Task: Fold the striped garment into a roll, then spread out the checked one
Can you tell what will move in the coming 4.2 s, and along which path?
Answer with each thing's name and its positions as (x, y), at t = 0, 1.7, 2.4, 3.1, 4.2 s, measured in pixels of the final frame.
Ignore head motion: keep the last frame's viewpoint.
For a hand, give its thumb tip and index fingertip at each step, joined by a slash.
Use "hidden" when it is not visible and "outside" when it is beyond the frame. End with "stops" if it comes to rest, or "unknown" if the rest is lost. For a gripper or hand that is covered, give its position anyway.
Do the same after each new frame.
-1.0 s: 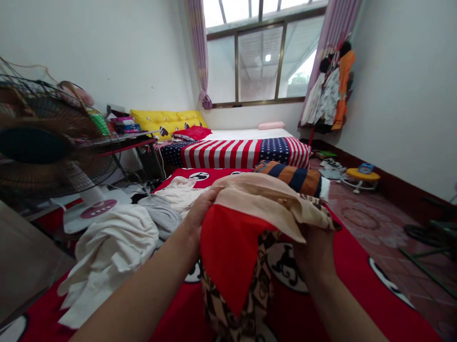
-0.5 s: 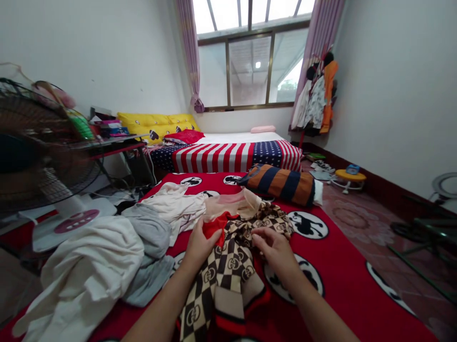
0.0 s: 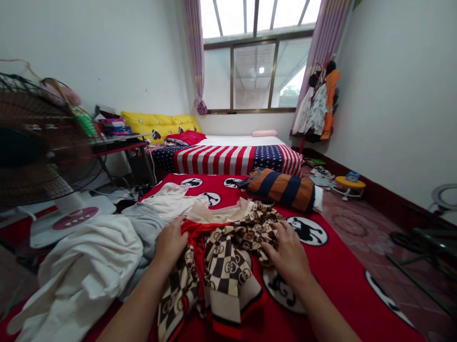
brown and beige checked shirt: (225, 256) (238, 276) (239, 272) (255, 263) (242, 276)
left hand: (185, 230)/(188, 219) (202, 216)/(199, 214) (187, 208)/(181, 198) (207, 238)/(209, 224) (207, 214)/(194, 190)
right hand: (266, 240)/(271, 225) (308, 214)/(308, 212) (286, 294)/(269, 303) (246, 308)/(237, 303) (287, 219)/(307, 196)

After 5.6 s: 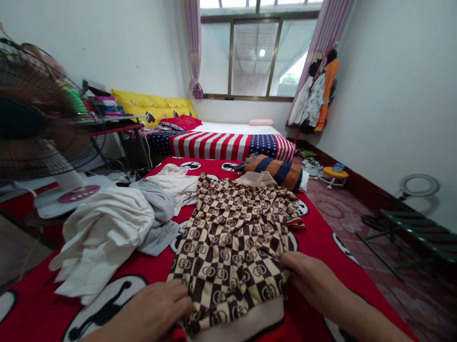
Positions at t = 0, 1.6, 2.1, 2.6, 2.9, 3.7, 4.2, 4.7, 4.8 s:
brown and beige checked shirt: (236, 242) (240, 214) (242, 243) (246, 242) (246, 242) (246, 243) (248, 233) (243, 240) (244, 242)
right hand: (293, 272)/(283, 274) (281, 251)/(276, 245) unknown

